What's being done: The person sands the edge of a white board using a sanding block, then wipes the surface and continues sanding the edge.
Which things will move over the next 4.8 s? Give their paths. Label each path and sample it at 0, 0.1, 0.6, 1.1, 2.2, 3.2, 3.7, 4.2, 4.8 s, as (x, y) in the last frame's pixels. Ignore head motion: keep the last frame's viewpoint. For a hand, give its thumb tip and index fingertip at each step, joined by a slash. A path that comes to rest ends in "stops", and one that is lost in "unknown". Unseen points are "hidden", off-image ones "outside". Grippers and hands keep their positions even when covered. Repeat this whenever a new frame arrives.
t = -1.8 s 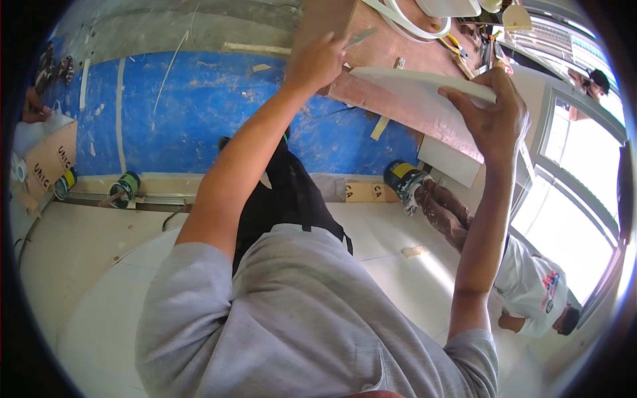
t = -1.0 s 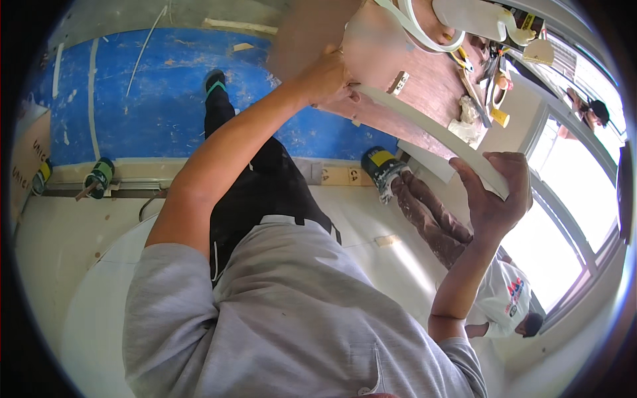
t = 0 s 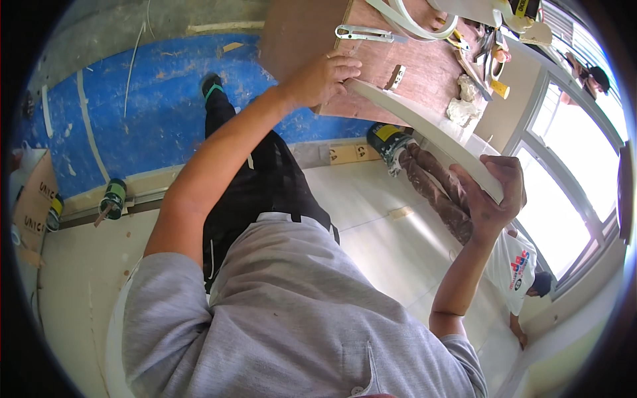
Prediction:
white laminated board with hinges: (423, 127) (424, 128) (426, 125) (457, 144) (470, 146) (440, 119) (498, 174) (503, 168) (496, 155)
left hand: (343, 84)/(358, 74) (342, 84)/(351, 75) (318, 79)/(316, 68) (401, 157)/(432, 113) (387, 77)/(383, 66) (489, 212)/(516, 192) (482, 181)/(498, 173) (483, 169)/(508, 153) (496, 158)/(510, 153)
right hand: (455, 167)/(487, 165) (454, 166)/(486, 164) (457, 165)/(490, 162) (439, 165)/(472, 159) (496, 157)/(513, 148) (500, 166)/(515, 167) (510, 173)/(517, 168) (508, 165)/(517, 165) (499, 161)/(515, 160)

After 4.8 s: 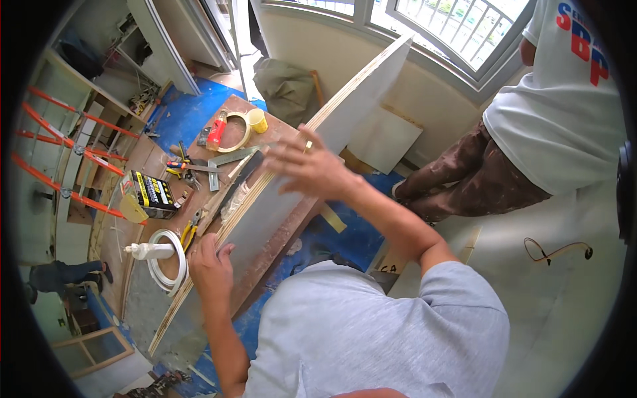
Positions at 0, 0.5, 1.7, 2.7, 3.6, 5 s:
white laminated board with hinges: (271, 199) (271, 202) (230, 276) (233, 316) (243, 290) (271, 291)
left hand: (229, 248)/(213, 231) (195, 279)/(184, 268) (186, 346)/(180, 336) (225, 365)/(222, 345) (210, 361)/(208, 339) (263, 352)/(264, 332)
right hand: (284, 188)/(268, 160) (262, 196)/(256, 170) (288, 206)/(273, 189) (362, 205)/(354, 171) (333, 177)/(334, 169) (391, 221)/(382, 215)

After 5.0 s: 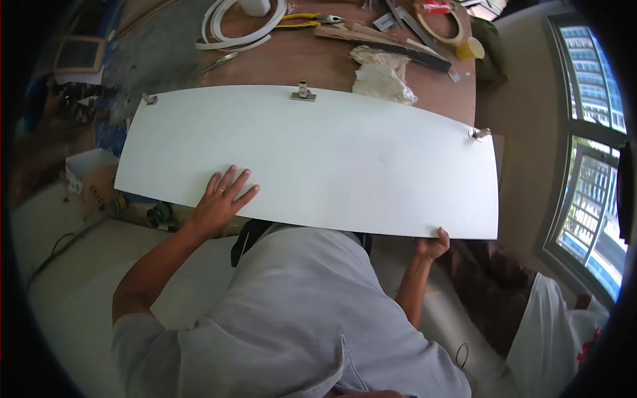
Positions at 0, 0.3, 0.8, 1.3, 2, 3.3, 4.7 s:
white laminated board with hinges: (309, 159) (312, 151) (321, 139) (313, 137) (307, 138) (316, 134) (350, 131)
long wooden sanding block with black sandpaper: (386, 45) (386, 45) (386, 45) (386, 45) (386, 45) (386, 45) (439, 41)
left hand: (230, 202)/(257, 187) (247, 191)/(269, 182) (244, 170)/(269, 160) (243, 170)/(270, 160) (245, 176)/(266, 161) (232, 78)/(218, 72) (388, 56)/(397, 25)
right hand: (441, 231)/(440, 218) (439, 216)/(432, 203) (432, 201)/(424, 187) (367, 137)/(374, 119) (376, 113)/(378, 96) (394, 94)/(409, 85) (427, 47)/(430, 43)

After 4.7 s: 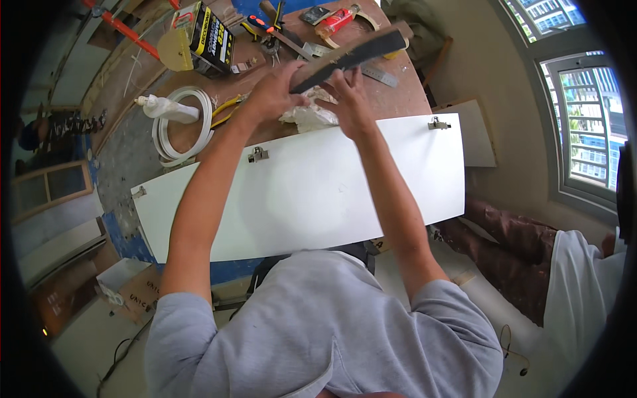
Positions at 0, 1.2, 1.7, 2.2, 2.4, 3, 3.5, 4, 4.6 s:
white laminated board with hinges: (304, 191) (304, 191) (304, 191) (278, 200) (291, 201) (285, 197) (281, 153) (282, 156) (196, 235)
long wooden sanding block with black sandpaper: (348, 58) (327, 81) (209, 114) (233, 143) (241, 150) (223, 138) (129, 117) (152, 119) (167, 124)
left hand: (306, 104)/(302, 67) (294, 130)/(289, 97) (218, 152)/(212, 128) (222, 172)/(218, 142) (224, 178)/(218, 151) (217, 171)/(209, 147) (147, 161)/(130, 144) (157, 184)/(139, 167) (158, 204)/(126, 177)
right hand: (333, 77)/(341, 65) (298, 113)/(281, 106) (349, 119)/(349, 114) (400, 130)/(408, 121) (422, 207)/(420, 216) (381, 222)/(367, 218) (385, 164)/(364, 150) (371, 152)/(357, 151) (268, 165)/(235, 136)

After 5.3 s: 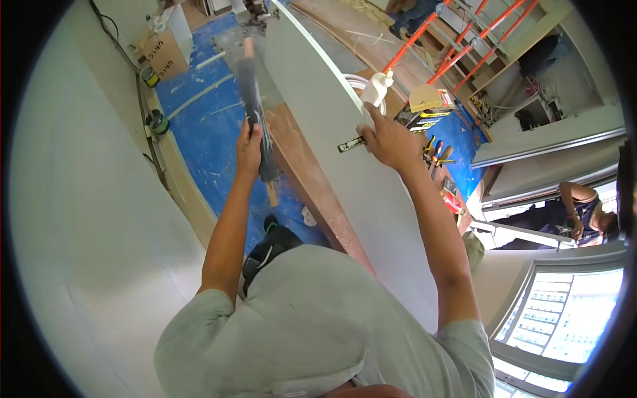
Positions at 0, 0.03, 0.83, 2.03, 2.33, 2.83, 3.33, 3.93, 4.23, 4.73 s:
white laminated board with hinges: (353, 174) (354, 177) (347, 171) (336, 152) (329, 143) (326, 140) (322, 136) (334, 140) (333, 144) (335, 147)
long wooden sanding block with black sandpaper: (256, 117) (260, 121) (358, 89) (320, 79) (285, 41) (287, 51) (283, 59) (303, 89) (310, 98) (309, 97)
left hand: (258, 120)/(254, 109) (259, 124)/(255, 113) (342, 129)/(333, 105) (321, 99)/(311, 85) (295, 57)/(287, 49) (294, 51)/(287, 45) (275, 45)/(276, 40) (287, 82)/(301, 70) (288, 86)/(316, 85) (296, 89)/(310, 93)
right hand: (366, 131)/(377, 116) (363, 128)/(372, 112) (351, 142)/(350, 110) (338, 128)/(332, 90) (340, 120)/(332, 77) (341, 122)/(332, 78) (334, 121)/(330, 81) (303, 59)/(317, 51) (310, 54)/(318, 63) (322, 57)/(327, 52)

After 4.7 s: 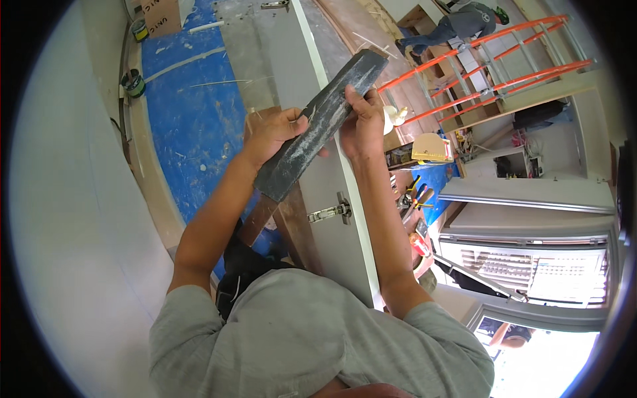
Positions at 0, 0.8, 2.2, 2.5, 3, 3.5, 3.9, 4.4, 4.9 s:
long wooden sanding block with black sandpaper: (317, 129) (332, 112) (355, 101) (354, 101) (357, 105) (359, 98) (298, 122) (311, 121) (326, 121)
left hand: (305, 117)/(317, 121) (328, 137)/(321, 104) (330, 127)/(344, 97) (329, 130)/(346, 101) (335, 138)/(344, 104) (346, 119)/(347, 86) (294, 114)/(291, 94) (317, 127)/(311, 105) (326, 120)/(324, 100)
right hand: (348, 86)/(353, 78) (348, 85)/(347, 80) (363, 87)/(363, 78) (368, 90)/(373, 76) (384, 91)/(375, 85) (383, 80)/(379, 73) (320, 122)/(326, 95) (330, 120)/(332, 98) (339, 136)/(344, 97)

